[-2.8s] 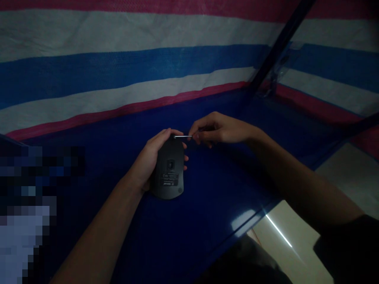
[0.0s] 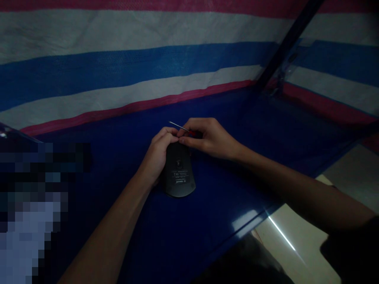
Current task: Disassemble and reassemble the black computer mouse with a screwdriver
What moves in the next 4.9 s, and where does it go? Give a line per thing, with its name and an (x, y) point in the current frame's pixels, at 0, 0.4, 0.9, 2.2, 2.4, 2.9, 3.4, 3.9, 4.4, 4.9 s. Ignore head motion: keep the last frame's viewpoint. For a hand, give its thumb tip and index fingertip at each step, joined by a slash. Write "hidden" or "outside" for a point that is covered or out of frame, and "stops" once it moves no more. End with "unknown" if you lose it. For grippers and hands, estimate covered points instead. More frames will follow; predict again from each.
black computer mouse (body/base): (179, 168) (183, 167) hidden (187, 172) (185, 167) (188, 167) (185, 163) (190, 169) (186, 167) (183, 168)
screwdriver with clear purple handle: (191, 133) (191, 133) (195, 129) (197, 128) (194, 124) (191, 136) (205, 126) (191, 99) (196, 100) (198, 96)
right hand: (180, 140)/(180, 141) (181, 138)/(184, 142) (179, 136)/(179, 139) (184, 139)/(184, 134) (194, 130)/(186, 133) (195, 137)/(188, 137) (209, 133)/(196, 124) (173, 93)/(182, 101) (179, 123)/(183, 112) (177, 119)/(185, 109)

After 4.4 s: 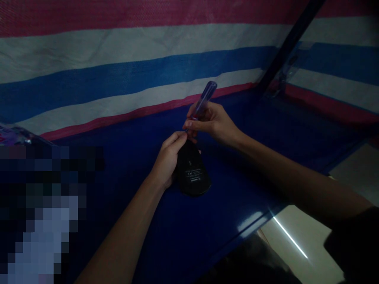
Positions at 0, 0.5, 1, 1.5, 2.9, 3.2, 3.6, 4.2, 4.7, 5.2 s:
screwdriver with clear purple handle: (201, 105) (203, 102) (201, 105) (189, 106) (201, 106) (195, 107) (192, 106) (193, 108) (206, 101) (202, 104)
left hand: (190, 133)/(192, 137) (182, 130)/(190, 136) (192, 135)/(189, 137) (189, 131)/(190, 138) (190, 136)/(191, 136) (187, 135)/(188, 136) (185, 134)/(188, 136) (188, 135)/(190, 137) (185, 134)/(190, 136) (182, 130)/(190, 135)
right hand: (185, 126)/(189, 116) (184, 123)/(190, 114) (181, 124)/(192, 118) (184, 130)/(190, 131) (181, 134)/(186, 130) (183, 134)/(186, 137) (184, 135)/(188, 135) (181, 136)/(188, 137) (185, 124)/(193, 128) (183, 130)/(191, 136)

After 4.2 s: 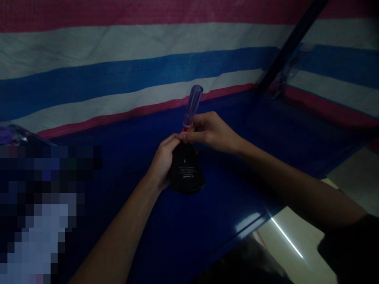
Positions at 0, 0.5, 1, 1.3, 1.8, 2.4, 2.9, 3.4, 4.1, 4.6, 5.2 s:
black computer mouse (body/base): (187, 168) (187, 168) (186, 168) (187, 169) (189, 171) (164, 189) (163, 148) (168, 123) (173, 129) (169, 139) (169, 139)
black mouse top cover: hidden hidden hidden hidden hidden hidden hidden (169, 118) (173, 123) (170, 133) (170, 134)
screwdriver with clear purple handle: (192, 109) (204, 101) (201, 105) (201, 104) (206, 100) (199, 109) (192, 145) (189, 162) stops
left hand: (186, 136)/(188, 138) (183, 135)/(188, 137) (180, 131)/(188, 136) (184, 132)/(188, 136) (190, 135)/(192, 142) (187, 148)/(184, 148) (150, 133)/(152, 128) (165, 124)/(175, 117) (136, 116)/(171, 112) (142, 121)/(168, 121) (147, 125)/(166, 123)
right hand: (179, 136)/(186, 138) (183, 124)/(191, 129) (181, 130)/(189, 137) (181, 128)/(188, 134) (185, 120)/(193, 127) (186, 125)/(190, 129) (194, 133)/(184, 133) (170, 145)/(170, 97) (176, 140)/(164, 112) (173, 150)/(159, 124) (173, 151)/(161, 128)

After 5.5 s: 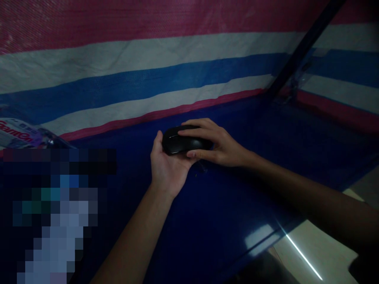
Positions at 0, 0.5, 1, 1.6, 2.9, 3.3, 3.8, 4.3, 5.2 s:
black computer mouse (body/base): (185, 144) (186, 143) (191, 147) (201, 149) (220, 147) stops
black mouse top cover: (185, 139) (210, 125) hidden hidden hidden hidden hidden hidden hidden
orange and green circuit board: hidden (181, 142) (189, 146) (204, 122) (196, 136) (197, 129) (196, 133) (208, 136) (201, 132)
left hand: (163, 130)/(181, 127) (160, 129)/(179, 130) (176, 131)/(191, 132) (191, 137)/(190, 131) (202, 140)/(195, 130) (200, 138)/(193, 131) (191, 130)/(192, 135) (209, 145)/(199, 122) (193, 133)/(189, 128)
right hand: (189, 156)/(177, 134) (206, 130)/(210, 120) (189, 151)/(185, 141) (197, 123)/(197, 125) (201, 117)/(199, 133) (197, 125)/(201, 138) (195, 143)/(185, 125) (203, 123)/(202, 140) (199, 123)/(204, 135)

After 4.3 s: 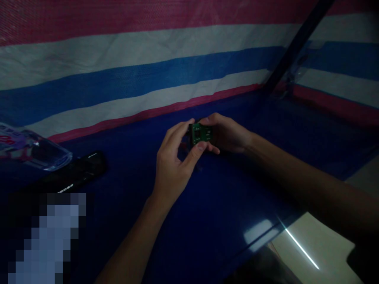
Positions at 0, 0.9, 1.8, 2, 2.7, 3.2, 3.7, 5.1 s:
orange and green circuit board: (201, 134) (193, 131) (194, 138) (200, 135) (186, 135) (191, 137) (192, 140) (195, 132)
left hand: (202, 144)/(192, 120) (184, 132)/(182, 127) (193, 137)/(182, 130) (197, 141)/(191, 123) (192, 138)/(177, 129) (185, 133)/(184, 127) (187, 135)/(186, 131) (185, 133)/(181, 136)
right hand: (195, 121)/(195, 139) (191, 121)/(196, 134) (191, 126)/(194, 144) (193, 124)/(201, 144) (186, 136)/(184, 136) (190, 132)/(191, 127) (191, 134)/(191, 130) (186, 138)/(187, 131)

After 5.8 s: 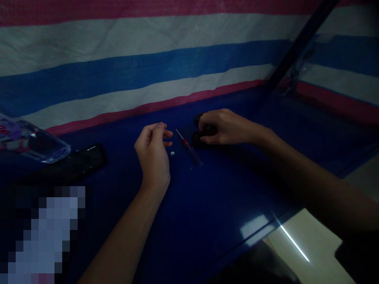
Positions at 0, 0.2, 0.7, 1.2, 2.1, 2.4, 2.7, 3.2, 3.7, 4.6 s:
black computer mouse (body/base): (201, 141) (201, 141) (201, 143) (209, 144) (205, 149) (204, 147) (211, 144) (208, 145) (204, 146) (190, 135)
black mouse top cover: (201, 120) (201, 120) (201, 120) (208, 122) (206, 144) (204, 142) (211, 138) (209, 139) (204, 139) (189, 129)
orange and green circuit board: (207, 131) (206, 133) (204, 137) (204, 144) hidden hidden hidden hidden hidden hidden
left hand: (162, 123)/(166, 127) (160, 121)/(165, 127) (178, 145)/(185, 132) (175, 146)/(186, 135) (167, 135)/(173, 127) (167, 134)/(172, 126) (167, 134)/(171, 127) (169, 135)/(173, 129) (182, 123)/(192, 126) (165, 121)/(178, 122)
right hand: (202, 140)/(203, 136) (203, 141)/(203, 138) (201, 146)/(199, 141) (204, 126)/(196, 117) (206, 160)/(190, 144) (204, 158)/(193, 140) (210, 151)/(201, 138) (209, 157)/(197, 140) (205, 161)/(189, 142) (186, 136)/(184, 118)

